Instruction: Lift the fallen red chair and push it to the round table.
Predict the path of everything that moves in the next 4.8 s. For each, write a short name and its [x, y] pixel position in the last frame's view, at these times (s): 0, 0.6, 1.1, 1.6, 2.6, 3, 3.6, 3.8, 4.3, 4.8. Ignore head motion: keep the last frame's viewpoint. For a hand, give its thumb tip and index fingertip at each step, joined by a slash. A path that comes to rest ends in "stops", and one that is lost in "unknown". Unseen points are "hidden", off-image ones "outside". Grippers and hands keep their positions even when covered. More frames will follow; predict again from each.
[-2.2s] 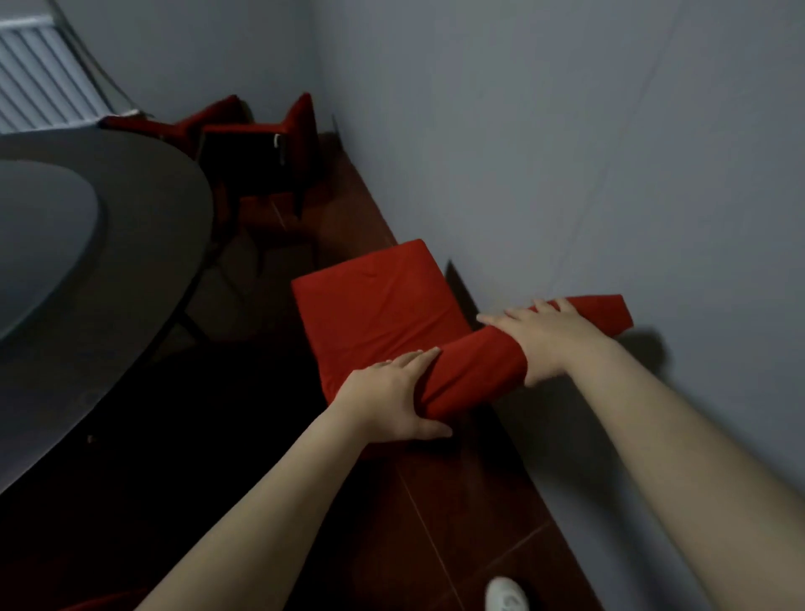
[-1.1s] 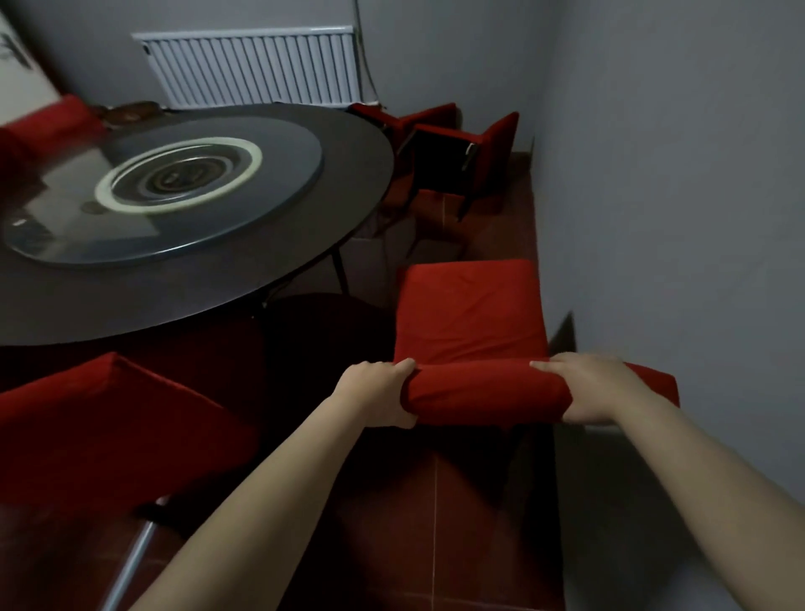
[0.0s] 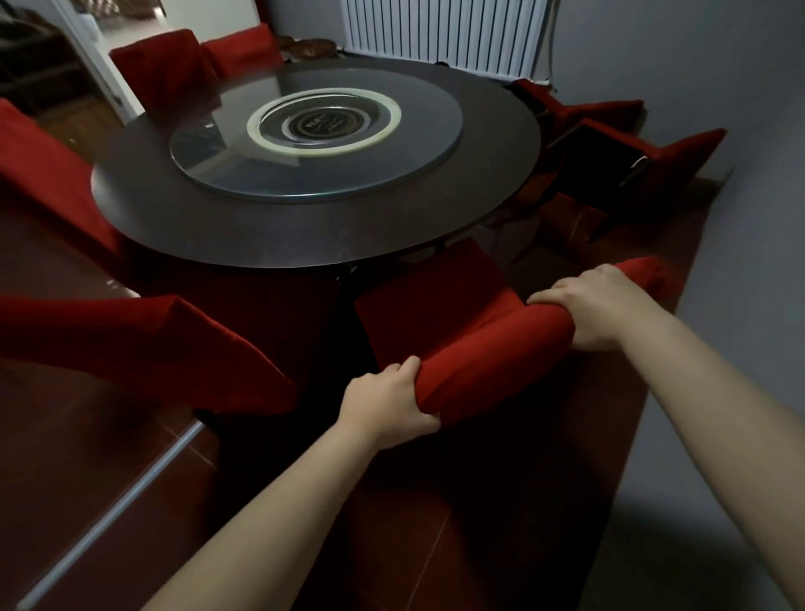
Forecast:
red fabric-covered chair: [472, 343] [471, 321] [475, 329] [482, 321] [534, 248] [503, 199] [516, 159] [519, 157] [521, 157] [512, 175]
left hand: [443, 409]/[418, 366] [448, 375]/[426, 334] [436, 384]/[417, 341] [459, 367]/[442, 320] [498, 222]/[465, 208] [468, 142]/[440, 146] [495, 95]/[461, 109] [498, 98]/[465, 108] [501, 100]/[473, 109] [495, 139]/[467, 136]
right hand: [549, 335]/[521, 300] [546, 301]/[517, 275] [545, 305]/[509, 278] [558, 299]/[523, 270] [587, 186]/[558, 179] [546, 137]/[519, 102] [539, 97]/[520, 77] [545, 95]/[519, 78] [542, 94]/[516, 82] [544, 124]/[517, 113]

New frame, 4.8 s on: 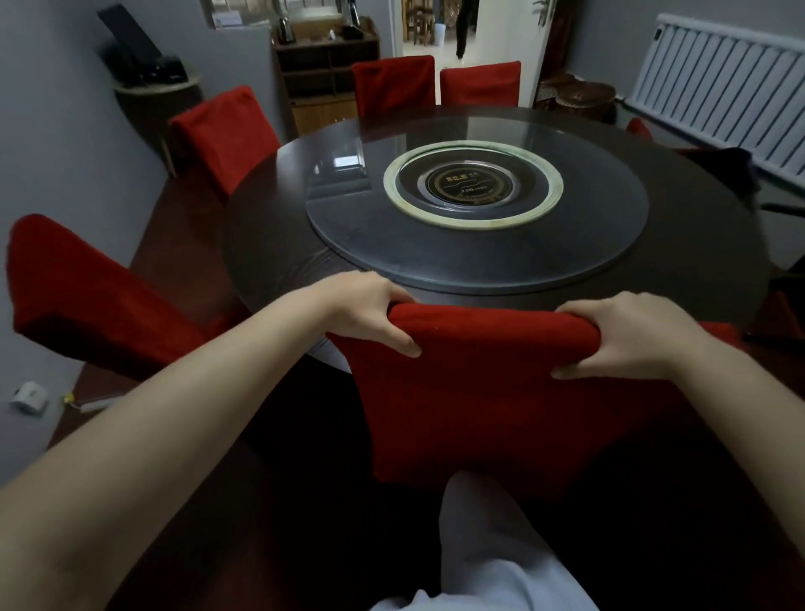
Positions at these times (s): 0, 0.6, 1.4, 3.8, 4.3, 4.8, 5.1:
red fabric-covered chair: [484, 403] [471, 420] [481, 439] [794, 425] hidden hidden hidden
left hand: [423, 351]/[422, 314] [402, 394]/[413, 345] [409, 423]/[417, 359] unknown
right hand: [548, 375]/[542, 322] [519, 407]/[522, 348] [541, 446]/[548, 393] outside unknown

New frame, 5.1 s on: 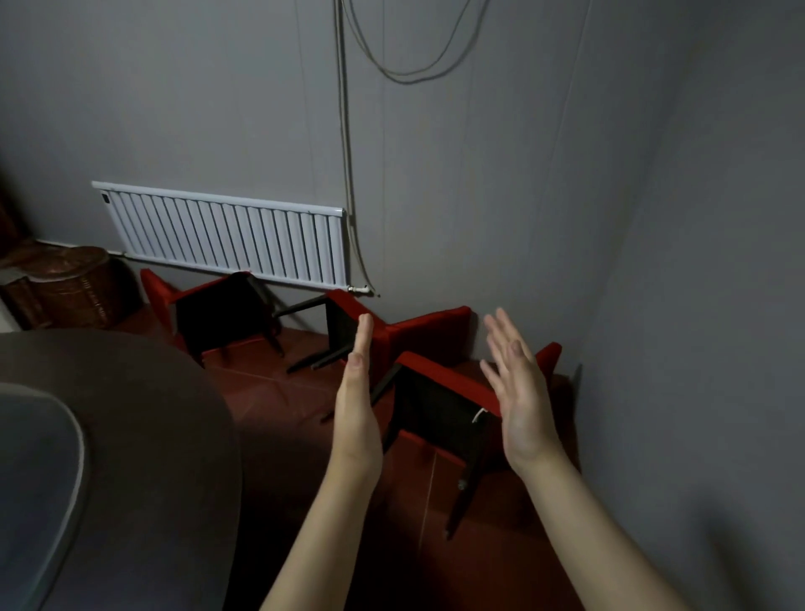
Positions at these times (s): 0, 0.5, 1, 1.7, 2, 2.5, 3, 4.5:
red fabric-covered chair: [465, 406] [465, 406] [465, 406] [465, 406] [465, 406] [465, 406] [465, 406] [495, 422]
left hand: [362, 344]/[368, 312] [442, 278]/[438, 270] [513, 253]/[508, 245] [539, 228]/[534, 228] [548, 245]/[539, 248] [522, 254]/[511, 261] [498, 280]/[490, 282] [537, 365]/[524, 361]
right hand: [508, 336]/[493, 303] [528, 281]/[514, 270] [570, 259]/[559, 251] [582, 239]/[575, 238] [591, 242]/[579, 250] [554, 252]/[545, 262] [529, 262]/[521, 277] [545, 363]/[538, 355]

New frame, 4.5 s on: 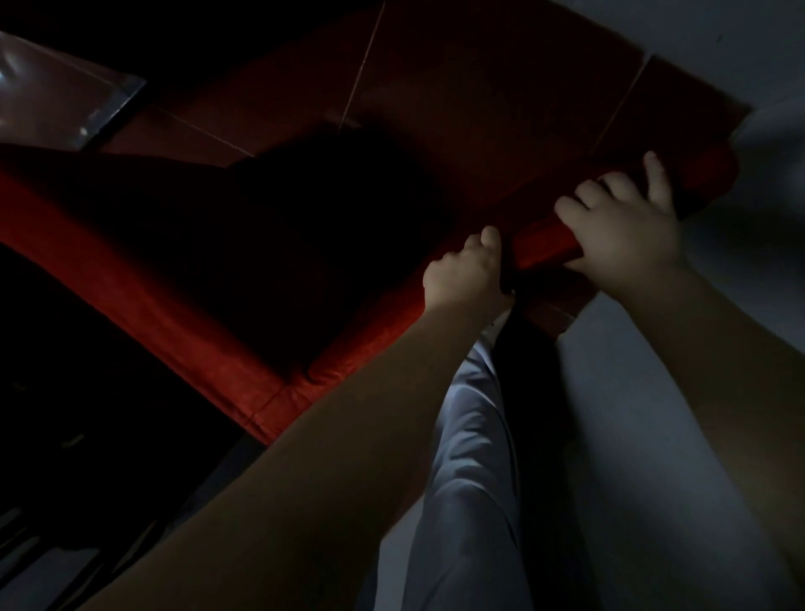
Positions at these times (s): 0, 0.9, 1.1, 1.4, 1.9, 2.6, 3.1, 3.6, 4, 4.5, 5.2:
red fabric-covered chair: [352, 334] [122, 360] [64, 365] outside outside outside outside outside outside outside outside
left hand: [512, 283]/[486, 236] [131, 385]/[66, 246] outside outside unknown
right hand: [567, 259]/[573, 210] [229, 369]/[232, 175] unknown

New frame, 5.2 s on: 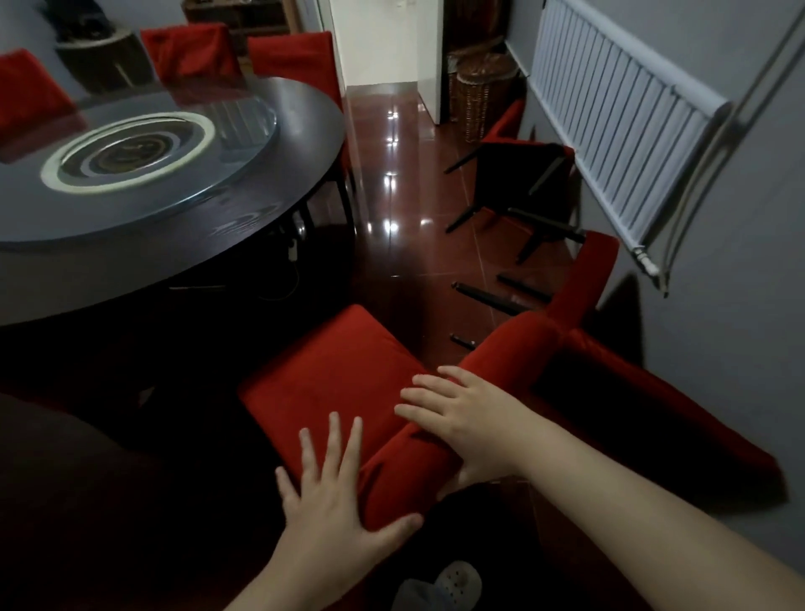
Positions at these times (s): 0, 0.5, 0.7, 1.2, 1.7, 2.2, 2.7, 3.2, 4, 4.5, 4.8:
red fabric-covered chair: [409, 416] [435, 407] [440, 414] [438, 422] [400, 413] [336, 345] [283, 301] [290, 264] [253, 198] [239, 178] [235, 177]
left hand: [424, 525]/[352, 412] [451, 543]/[388, 425] [458, 506]/[372, 421] [436, 503]/[373, 406] [376, 444]/[309, 357] [281, 317]/[228, 250] [227, 236]/[197, 246] [224, 211]/[174, 231] [178, 153]/[130, 169] [160, 138]/[112, 154] [163, 140]/[114, 157]
right hand: [435, 494]/[395, 400] [492, 437]/[437, 345] [494, 439]/[439, 342] [480, 425]/[417, 349] [437, 394]/[368, 315] [350, 293]/[285, 192] [296, 234]/[268, 167] [284, 207]/[278, 169] [235, 150]/[232, 127] [219, 136]/[212, 118] [219, 136]/[214, 118]

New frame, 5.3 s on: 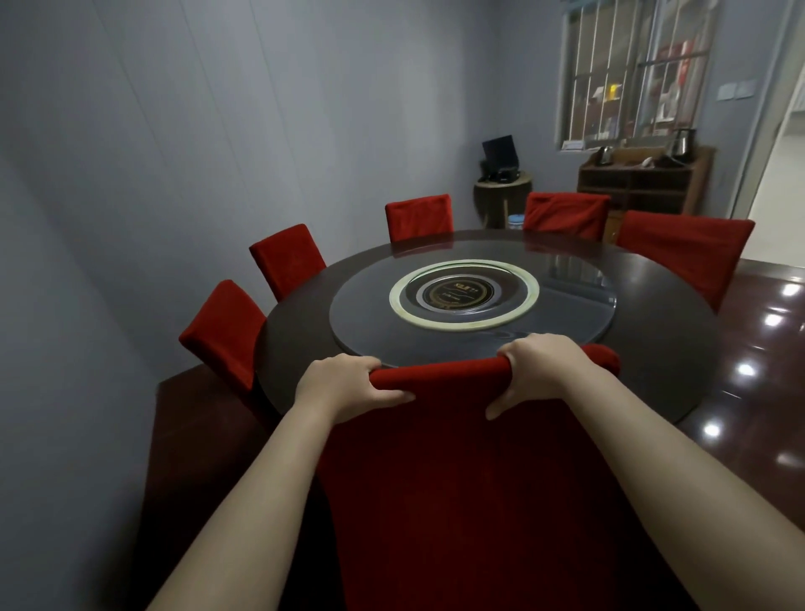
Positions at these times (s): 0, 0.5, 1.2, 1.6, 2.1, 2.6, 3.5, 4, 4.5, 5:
red fabric-covered chair: [465, 491] [463, 461] [460, 408] [430, 457] [377, 472] [366, 434] [370, 467] [383, 555] [303, 576] outside
left hand: [415, 393]/[376, 391] [407, 371]/[372, 352] [408, 340]/[373, 335] [372, 369]/[337, 363] [326, 370]/[300, 361] [322, 357]/[308, 350] [326, 404]/[299, 369] [312, 458]/[284, 412] [264, 483]/[249, 428] [268, 568]/[255, 500]
right hand: [482, 419]/[504, 375] [467, 390]/[488, 353] [462, 355]/[485, 328] [431, 387]/[458, 354] [377, 404]/[418, 365] [371, 387]/[412, 352] [381, 408]/[426, 373] [426, 493]/[423, 421] [371, 561]/[371, 485] outside/[420, 570]

